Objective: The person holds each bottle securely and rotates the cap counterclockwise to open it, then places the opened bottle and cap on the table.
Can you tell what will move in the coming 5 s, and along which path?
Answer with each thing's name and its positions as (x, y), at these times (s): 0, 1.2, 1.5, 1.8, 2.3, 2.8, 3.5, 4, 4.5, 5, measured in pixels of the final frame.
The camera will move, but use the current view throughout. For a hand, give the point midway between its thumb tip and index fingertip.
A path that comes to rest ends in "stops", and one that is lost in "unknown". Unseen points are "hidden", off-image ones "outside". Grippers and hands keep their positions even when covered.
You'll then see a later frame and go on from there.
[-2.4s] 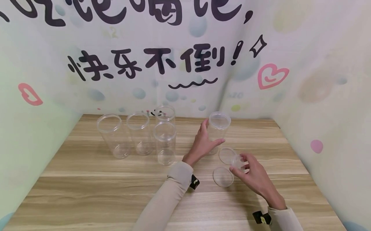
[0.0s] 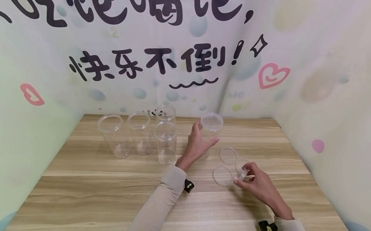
clear plastic jar: (209, 134) (206, 135) (207, 137) (209, 140) (209, 142) (208, 144) stops
clear round plastic lid: (242, 175) (238, 181) stops
clear round plastic lid: (212, 121) (210, 124) (212, 127) (215, 131) (217, 134) (216, 136) (216, 139) stops
left hand: (208, 129) (206, 132) (208, 135) (210, 138) (211, 141) (210, 142) (209, 145) stops
right hand: (237, 174) (237, 178) (232, 154) (225, 138) (217, 134) (213, 134) (212, 138) (212, 140) (212, 138) (215, 135)

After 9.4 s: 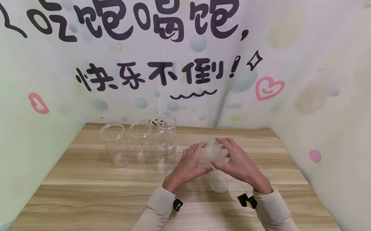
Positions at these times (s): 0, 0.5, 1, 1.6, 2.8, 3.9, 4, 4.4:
clear plastic jar: (209, 155) (208, 155) (208, 156) (206, 152) (201, 148) stops
clear round plastic lid: (218, 152) (218, 153) (219, 154) (225, 151) (236, 154) (251, 165) (251, 165) (255, 170)
left hand: (209, 156) (209, 156) (210, 156) (207, 151) (201, 144) (199, 143) stops
right hand: (213, 150) (213, 152) (215, 152) (220, 150) (234, 155) (248, 163) (248, 164) (252, 167)

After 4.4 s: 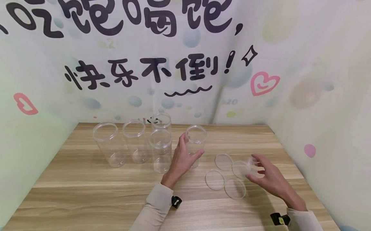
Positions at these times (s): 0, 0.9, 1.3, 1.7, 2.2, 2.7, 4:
clear round plastic lid: (251, 166) (253, 173) (253, 175) (254, 177) (255, 178) (255, 185) (253, 186)
right hand: (248, 164) (249, 172) (249, 174) (250, 176) (251, 177) (254, 182) (250, 180)

